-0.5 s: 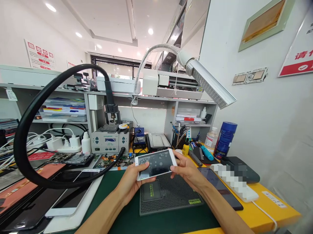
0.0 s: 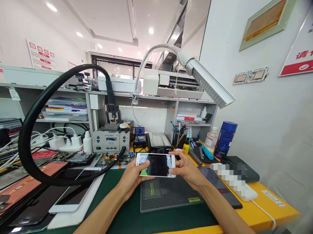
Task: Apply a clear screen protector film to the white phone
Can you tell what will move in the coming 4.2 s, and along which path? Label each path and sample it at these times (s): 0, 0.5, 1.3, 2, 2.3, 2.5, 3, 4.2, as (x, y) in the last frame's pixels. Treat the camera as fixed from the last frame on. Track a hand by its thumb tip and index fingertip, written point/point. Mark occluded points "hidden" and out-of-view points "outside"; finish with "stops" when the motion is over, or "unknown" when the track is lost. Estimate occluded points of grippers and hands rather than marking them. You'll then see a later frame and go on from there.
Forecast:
left hand: (152, 161)/(151, 157) (154, 163)/(152, 159) (150, 160)/(149, 158) (152, 160)/(153, 160) (153, 162)/(156, 162) (154, 162)/(156, 161) stops
right hand: (169, 172)/(169, 154) (170, 161)/(170, 157) (171, 166)/(168, 155) (161, 169)/(167, 152) (159, 172)/(166, 159) (160, 170)/(166, 162) (163, 164)/(166, 161) (164, 164)/(167, 163)

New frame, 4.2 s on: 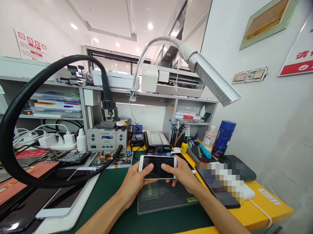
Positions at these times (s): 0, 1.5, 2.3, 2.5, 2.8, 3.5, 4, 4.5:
white smartphone: (158, 167) (156, 170) (157, 168) (158, 166) (160, 165) (161, 161) (142, 173) (136, 170)
small white cleaning wipe: hidden hidden hidden hidden hidden hidden (186, 165) (179, 164)
clear screen protector film: (158, 167) (156, 170) (157, 168) (158, 166) (160, 165) (161, 161) (142, 173) (136, 170)
left hand: (154, 163)/(155, 159) (154, 165)/(145, 165) (147, 156)/(148, 160) (145, 156)/(150, 158) (147, 157)/(151, 158) (156, 172)/(156, 154) (141, 155)/(144, 157) (138, 157)/(136, 156)
right hand: (162, 164)/(165, 162) (165, 159)/(165, 167) (164, 163)/(163, 161) (166, 160)/(165, 159) (167, 159)/(166, 157) (169, 156)/(167, 156) (154, 185)/(152, 191) (180, 166)/(181, 167)

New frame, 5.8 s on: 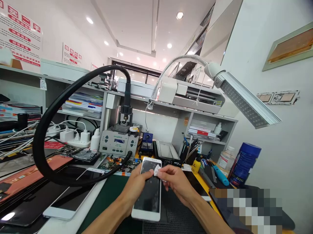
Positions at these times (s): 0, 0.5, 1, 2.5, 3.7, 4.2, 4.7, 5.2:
white smartphone: (149, 189) (145, 182) (153, 200) (150, 196) (151, 192) (160, 199) (156, 205) (150, 188)
small white cleaning wipe: (157, 171) (151, 193) (164, 168) (166, 169) (162, 171) (161, 170) (161, 168) (156, 175)
clear screen protector film: (149, 189) (145, 182) (153, 200) (150, 196) (151, 192) (160, 199) (156, 205) (150, 188)
left hand: (155, 169)/(154, 167) (149, 165)/(149, 164) (163, 177)/(164, 172) (162, 176)/(161, 171) (161, 171)/(161, 169) (168, 191)/(171, 186) (163, 180)/(165, 174) (152, 164)/(154, 166)
right hand: (158, 173)/(159, 174) (152, 199)/(152, 197) (166, 170)/(164, 169) (164, 172)/(166, 174) (163, 172)/(161, 173) (163, 171)/(161, 169) (165, 169)/(163, 169) (161, 177)/(157, 176)

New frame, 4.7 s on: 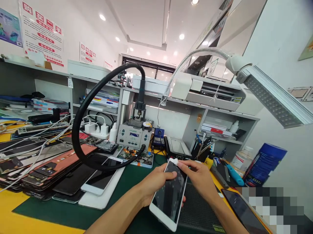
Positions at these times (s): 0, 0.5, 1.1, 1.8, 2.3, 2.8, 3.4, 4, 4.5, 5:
white smartphone: (170, 194) (164, 178) (159, 167) (164, 175) (167, 183) (167, 182) (160, 172) (156, 167) (158, 171) (160, 174)
small white cleaning wipe: (175, 161) (171, 167) (162, 183) (155, 178) (166, 153) (176, 156) (192, 166) (206, 175) stops
clear screen protector film: (170, 194) (164, 178) (158, 167) (165, 170) (168, 183) (169, 182) (162, 172) (157, 166) (169, 166) (216, 148)
left hand: (176, 173)/(178, 167) (166, 157)/(168, 159) (153, 148)/(165, 157) (154, 148)/(173, 156) (164, 151)/(176, 161) (171, 160)/(181, 175) (156, 151)/(168, 156) (151, 149)/(165, 152) (154, 151)/(168, 156) (156, 151)/(168, 158)
right hand: (178, 163)/(176, 162) (175, 170)/(171, 169) (165, 188)/(160, 190) (156, 181)/(152, 184) (166, 153)/(163, 153) (178, 156)/(175, 159) (195, 159)/(192, 161) (152, 190)/(153, 186) (166, 179)/(162, 181) (224, 146)/(215, 148)

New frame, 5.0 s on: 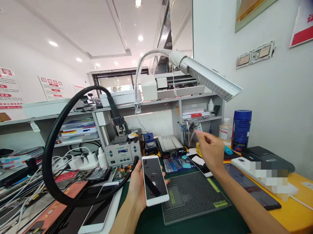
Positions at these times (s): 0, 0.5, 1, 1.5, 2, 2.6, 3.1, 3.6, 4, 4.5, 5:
white smartphone: (155, 180) (153, 179) (154, 181) (154, 182) (156, 183) (157, 184) (158, 183) (154, 176) (161, 168) (178, 190) (177, 195)
clear screen protector film: (193, 135) (192, 138) (188, 141) (186, 142) (186, 145) (182, 142) (178, 139) (169, 143) stops
left hand: (144, 160)/(158, 162) (143, 159)/(155, 160) (144, 161)/(157, 162) (144, 160)/(156, 161) (147, 160)/(159, 163) (149, 162)/(161, 164) (147, 162)/(160, 164) (143, 160)/(156, 158) (140, 158)/(153, 159) (154, 162)/(157, 175) (160, 170)/(160, 186)
right hand: (198, 131)/(194, 135) (193, 137)/(191, 138) (191, 139)/(190, 142) (186, 142)/(189, 142) (187, 147)/(190, 145) (187, 147)/(190, 145) (180, 142)/(180, 141) (151, 200)/(158, 172) (172, 194)/(163, 163) (198, 204)/(175, 174) (200, 210)/(177, 183)

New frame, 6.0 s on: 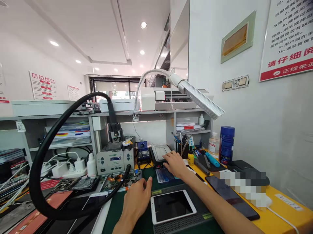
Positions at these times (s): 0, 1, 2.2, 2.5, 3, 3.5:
clear screen protector film: (161, 153) (161, 154) (170, 170) (170, 178) (170, 187) (166, 183)
left hand: (152, 177)/(147, 193) (152, 178)/(149, 194) (146, 174)/(145, 170) (158, 199)/(157, 178) (157, 202)/(155, 182) (153, 193)/(150, 176)
right hand: (165, 163)/(163, 157) (167, 160)/(163, 158) (181, 163)/(182, 166) (183, 175)/(186, 178) (192, 194)/(180, 168) (182, 182)/(175, 163)

